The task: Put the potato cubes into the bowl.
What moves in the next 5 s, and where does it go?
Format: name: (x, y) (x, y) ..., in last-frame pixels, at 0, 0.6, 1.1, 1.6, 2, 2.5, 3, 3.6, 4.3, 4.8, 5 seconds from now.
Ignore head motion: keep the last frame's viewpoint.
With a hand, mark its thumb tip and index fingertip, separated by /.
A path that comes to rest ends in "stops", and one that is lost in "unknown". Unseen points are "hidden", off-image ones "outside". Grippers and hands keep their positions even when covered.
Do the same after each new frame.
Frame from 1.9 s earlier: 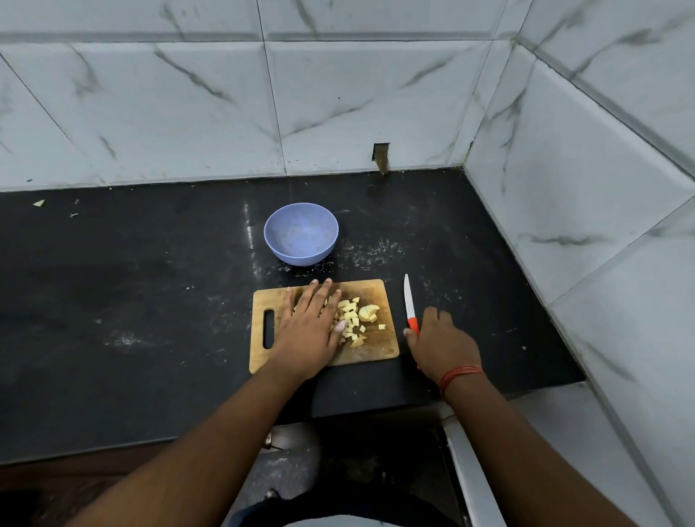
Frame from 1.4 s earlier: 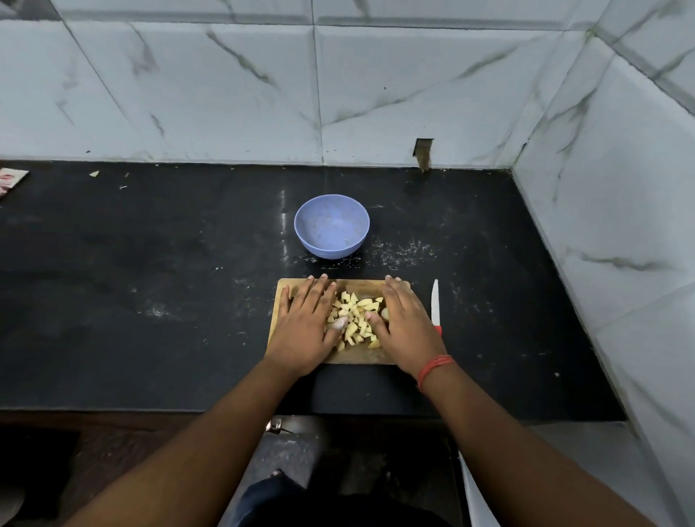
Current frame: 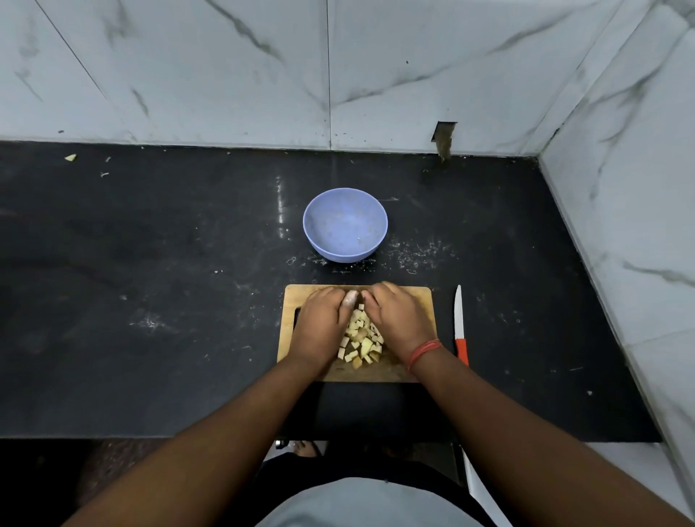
diced potato cubes: (361, 329) (370, 238) (336, 229) (354, 337) (354, 337) (358, 337) (357, 329) (360, 323) (334, 233) (358, 330) (358, 330)
left hand: (350, 291)/(350, 309) (340, 212)/(340, 245) (341, 171)/(343, 212) (325, 230)/(346, 235) (344, 258)/(360, 252) (360, 345)/(350, 300) (365, 329)/(343, 324) (349, 297)/(342, 320) (329, 174)/(339, 206) (314, 202)/(331, 211) (335, 303)/(337, 292)
right hand: (366, 290)/(373, 305) (374, 218)/(372, 228) (351, 203)/(345, 215) (378, 237)/(363, 242) (350, 278)/(339, 279) (353, 354)/(357, 299) (358, 332)/(360, 321) (360, 306)/(370, 315) (338, 203)/(337, 212) (346, 217)/(343, 222) (368, 303)/(364, 286)

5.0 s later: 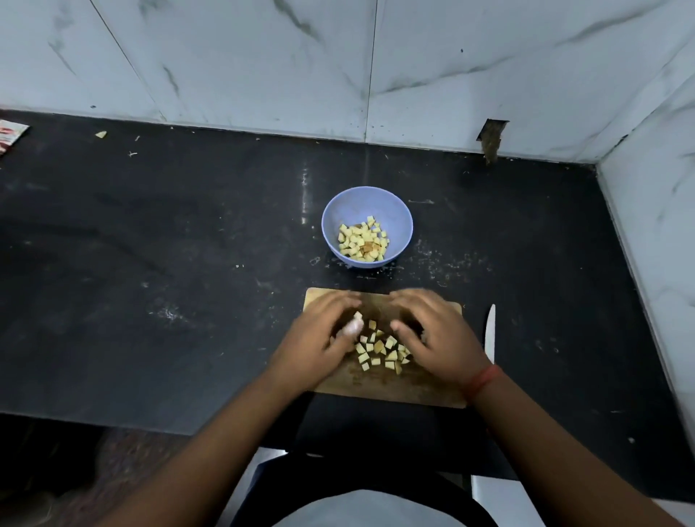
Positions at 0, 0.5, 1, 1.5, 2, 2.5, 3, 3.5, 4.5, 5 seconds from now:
diced potato cubes: (380, 349) (376, 345) (376, 340) (405, 292) (361, 239) (361, 240) (361, 240) (378, 348) (381, 346) (393, 337)
left hand: (359, 318)/(362, 304) (383, 360)/(371, 325) (384, 327)/(364, 339) (354, 261)/(351, 299) (373, 164)/(370, 205) (319, 235)/(339, 249) (362, 351)/(355, 319) (383, 357)/(371, 319) (389, 353)/(364, 342) (384, 312)/(362, 330)
right hand: (394, 319)/(391, 299) (375, 348)/(373, 316) (385, 332)/(389, 328) (394, 286)/(396, 291) (373, 207)/(365, 205) (392, 251)/(373, 246) (400, 315)/(397, 302) (390, 346)/(374, 320) (380, 347)/(372, 345) (392, 326)/(389, 325)

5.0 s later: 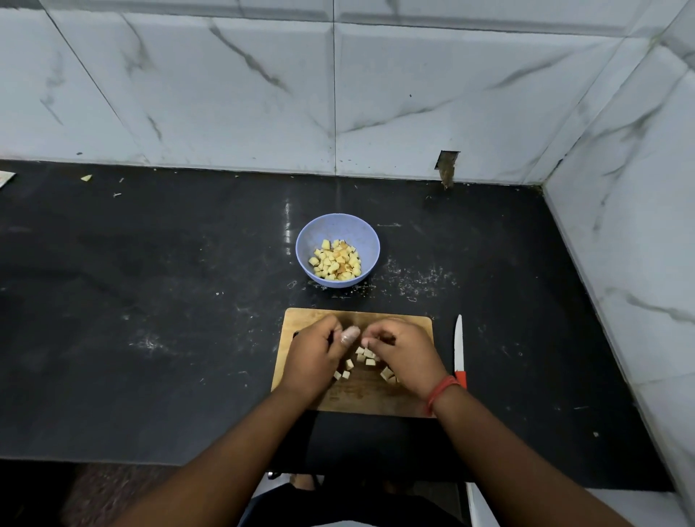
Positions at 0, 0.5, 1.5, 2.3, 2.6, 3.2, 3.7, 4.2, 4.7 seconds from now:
diced potato cubes: (364, 348) (340, 257) (332, 364) (349, 361) (344, 365) (354, 357) (338, 257) stops
left hand: (355, 326)/(336, 345) (336, 205)/(330, 232) (328, 355)/(320, 345) (323, 368)/(331, 349) (325, 373)/(333, 361) (335, 363)/(337, 358) (332, 238)/(330, 237) (325, 304)/(327, 297) (336, 371)/(341, 343)
right hand: (364, 340)/(362, 339) (348, 234)/(340, 239) (332, 374)/(329, 362) (355, 370)/(344, 332) (352, 366)/(344, 357) (362, 344)/(356, 341) (352, 243)/(339, 240) (363, 280)/(347, 280) (382, 376)/(374, 343)

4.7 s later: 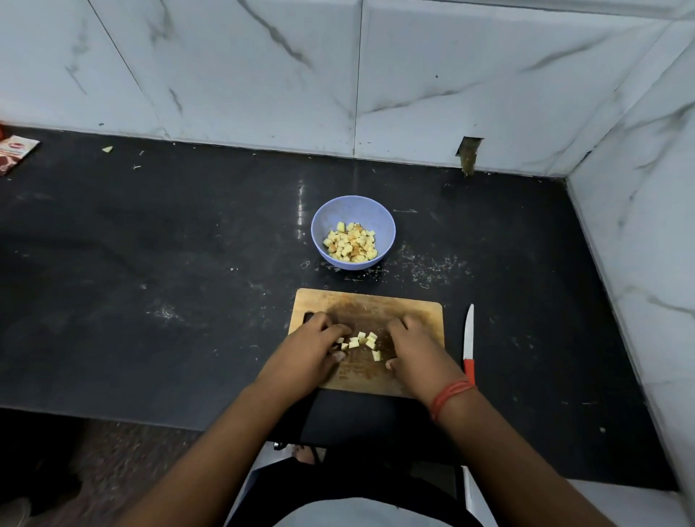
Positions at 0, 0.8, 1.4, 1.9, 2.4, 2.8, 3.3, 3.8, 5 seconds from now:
diced potato cubes: (351, 243) (354, 346) (371, 289) (355, 241) stops
left hand: (345, 351)/(351, 325) (341, 344)/(341, 340) (344, 286)/(347, 283) (344, 232)/(347, 229) (351, 349)/(354, 327) (351, 344)/(347, 340) (344, 342)/(348, 332) (337, 316)/(340, 309) (344, 243)/(345, 242)
right hand: (390, 359)/(384, 327) (363, 345)/(358, 345) (372, 301)/(369, 289) (376, 221)/(360, 221) (368, 356)/(357, 336) (369, 349)/(363, 352) (368, 354)/(357, 348) (367, 346)/(354, 346) (379, 252)/(369, 244)

